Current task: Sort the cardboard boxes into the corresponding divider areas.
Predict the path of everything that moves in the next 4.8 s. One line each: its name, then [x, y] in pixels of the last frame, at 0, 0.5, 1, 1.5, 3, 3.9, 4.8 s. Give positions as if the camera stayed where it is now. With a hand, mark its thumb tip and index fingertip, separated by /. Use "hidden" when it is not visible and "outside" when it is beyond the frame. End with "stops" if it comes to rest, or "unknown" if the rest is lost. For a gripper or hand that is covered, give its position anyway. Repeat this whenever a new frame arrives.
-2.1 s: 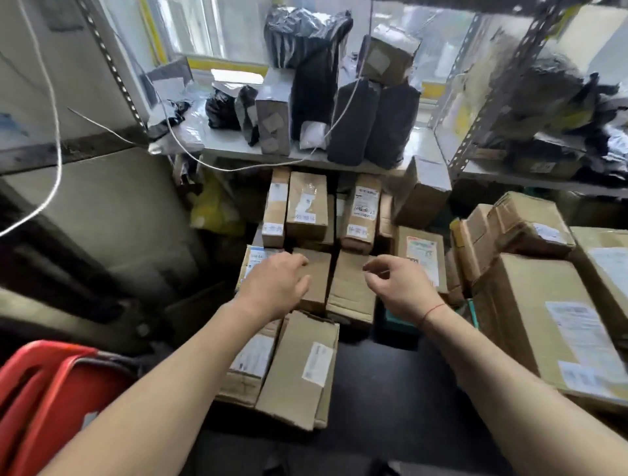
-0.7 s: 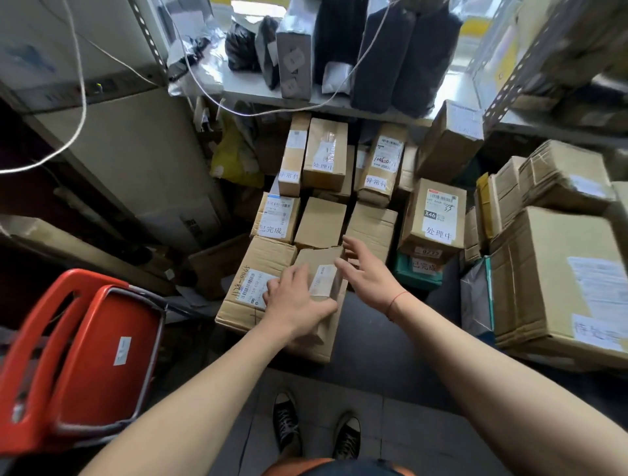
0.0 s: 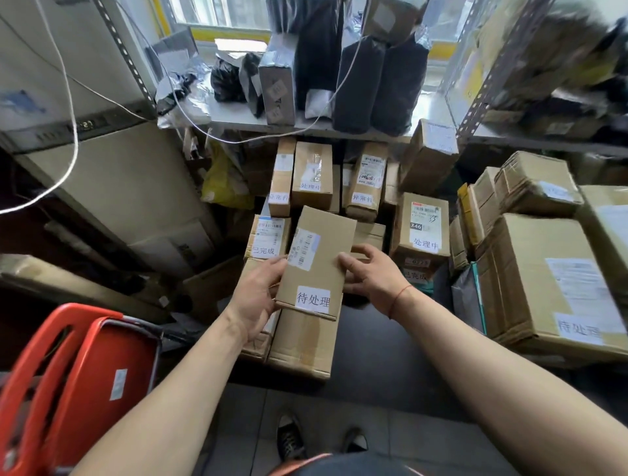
flat cardboard box labeled 待处理: [316, 262] [309, 264] [357, 252] [506, 231] [556, 166] stops
left hand: [285, 263]/[295, 258] [283, 269]/[286, 261] [330, 249]/[332, 239] [470, 230]/[468, 214] [543, 152]/[545, 148] [552, 158]/[536, 153] [404, 275]/[393, 256]
right hand: [340, 257]/[343, 252] [333, 278]/[339, 250] [387, 266]/[385, 232] [544, 249]/[524, 208] [592, 170]/[579, 152] outside/[623, 144] [467, 273]/[461, 259]

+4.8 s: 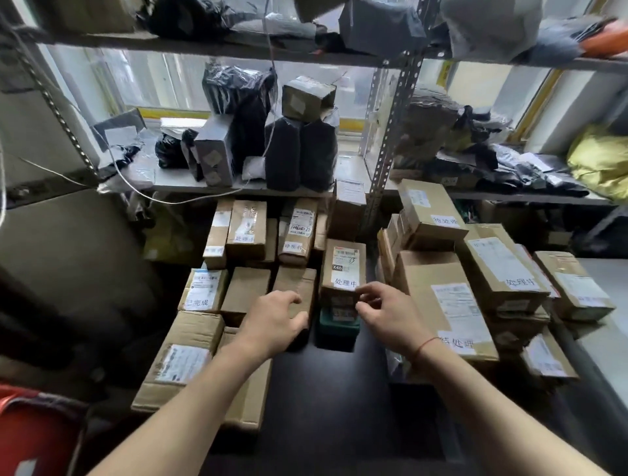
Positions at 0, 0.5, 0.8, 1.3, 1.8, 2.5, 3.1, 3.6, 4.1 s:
small X46 cardboard box labeled 处理中: [344, 270] [344, 270] [342, 267] [341, 270] [317, 256] [311, 278] [427, 258] [550, 273] [577, 334]
left hand: [306, 310]/[300, 295] [308, 303]/[300, 281] [321, 275]/[316, 263] [326, 265]/[326, 268] [291, 258]/[295, 245] [279, 283]/[274, 274] [413, 263]/[401, 256] [552, 287]/[534, 273] outside/[578, 341]
right hand: [358, 303]/[354, 291] [339, 300]/[346, 282] [341, 275]/[354, 259] [352, 272]/[360, 270] [330, 250]/[338, 253] [325, 288]/[336, 280] [488, 290]/[476, 259] outside/[616, 278] outside

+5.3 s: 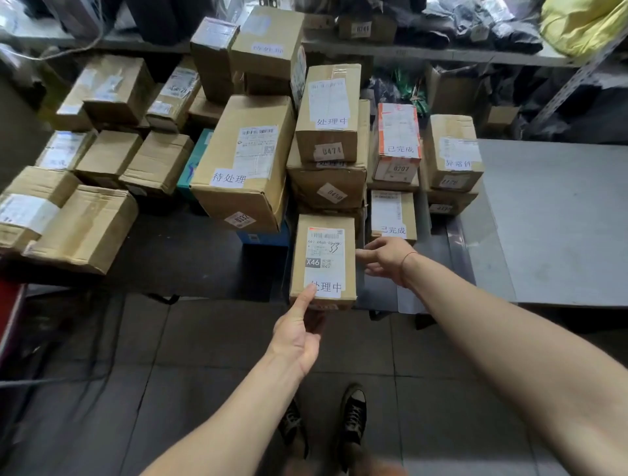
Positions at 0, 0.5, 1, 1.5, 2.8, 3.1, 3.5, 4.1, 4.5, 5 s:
narrow taped cardboard box labeled 异常件: [29, 209] [29, 209] [29, 209] [29, 209] [29, 209] [29, 209] [29, 209] [48, 218] [49, 214] [25, 152]
left hand: [321, 290]/[321, 289] [325, 282]/[322, 284] [326, 280]/[317, 289] [320, 281]/[318, 292] [180, 194]/[180, 184] [83, 177]/[86, 168] [13, 166]/[17, 160] [18, 192]/[1, 167] [26, 203]/outside outside
right hand: [354, 254]/[363, 250] [361, 253]/[364, 253] [359, 252]/[362, 252] [356, 250]/[364, 253] [209, 184]/[214, 180] [138, 178]/[143, 170] [86, 167]/[91, 162] [36, 181]/[43, 175] [41, 192]/[48, 185] outside/[3, 141]

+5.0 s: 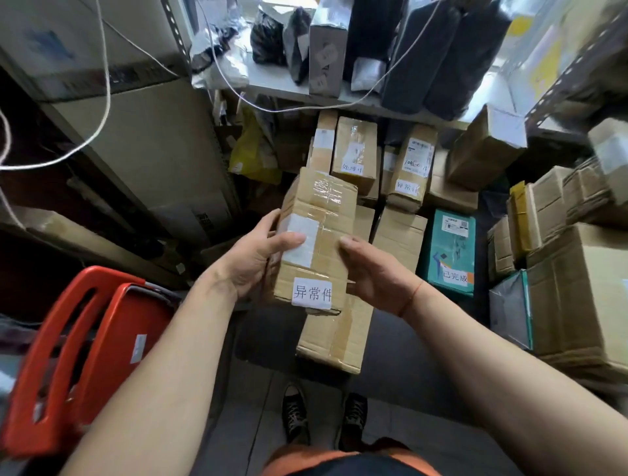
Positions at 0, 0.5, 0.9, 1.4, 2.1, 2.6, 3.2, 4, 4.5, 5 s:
narrow taped cardboard box labeled 异常件: [314, 240] [341, 246] [369, 249] [465, 242] outside outside outside outside outside outside
left hand: [304, 240]/[294, 217] [325, 244]/[318, 219] [348, 241]/[355, 219] [469, 237]/[469, 209] outside outside outside outside outside outside
right hand: [339, 241]/[326, 241] [366, 243]/[373, 229] [397, 255]/[395, 239] [533, 261]/[528, 234] outside outside outside outside outside outside

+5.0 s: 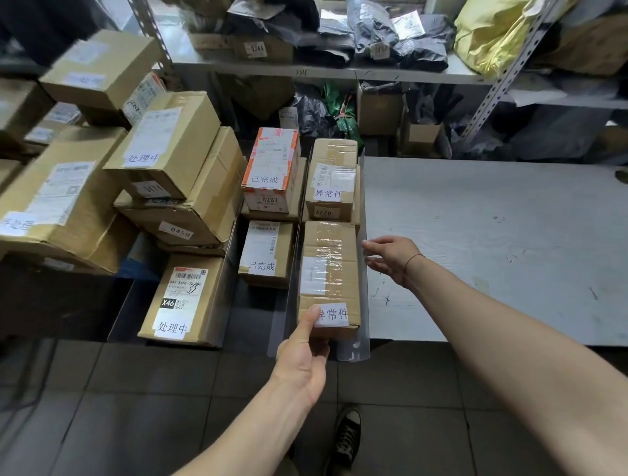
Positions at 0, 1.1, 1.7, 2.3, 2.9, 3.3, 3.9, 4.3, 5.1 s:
left hand: [325, 313]/[325, 313] [322, 295]/[323, 306] [308, 165]/[301, 176] [84, 169]/[79, 162] outside outside outside outside outside
right hand: [362, 245]/[364, 246] [361, 244]/[364, 248] [362, 251]/[368, 239] [187, 184]/[187, 176] outside outside outside outside outside

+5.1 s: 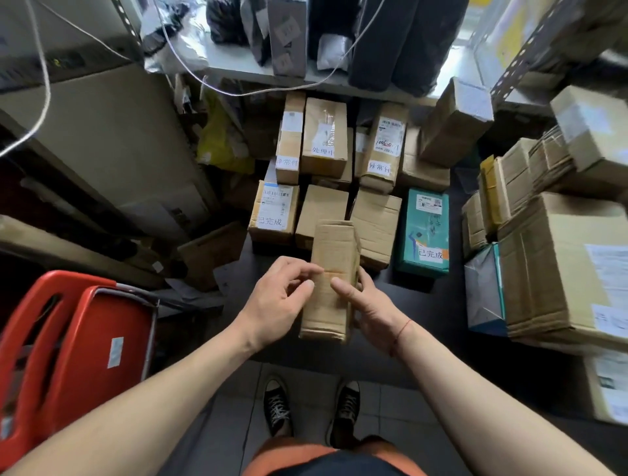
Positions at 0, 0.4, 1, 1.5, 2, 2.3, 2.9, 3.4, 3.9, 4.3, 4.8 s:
wide creased cardboard box labeled 异常件: [331, 280] [333, 271] [321, 270] [351, 271] [546, 263] outside outside outside outside outside outside
left hand: [308, 279]/[319, 268] [306, 274]/[314, 273] [297, 266]/[285, 249] [321, 274]/[313, 240] [530, 268]/[529, 228] outside outside outside outside outside outside
right hand: [333, 279]/[338, 266] [367, 267]/[341, 270] [352, 285]/[351, 261] [385, 289]/[385, 262] outside/[626, 256] outside outside outside outside outside outside

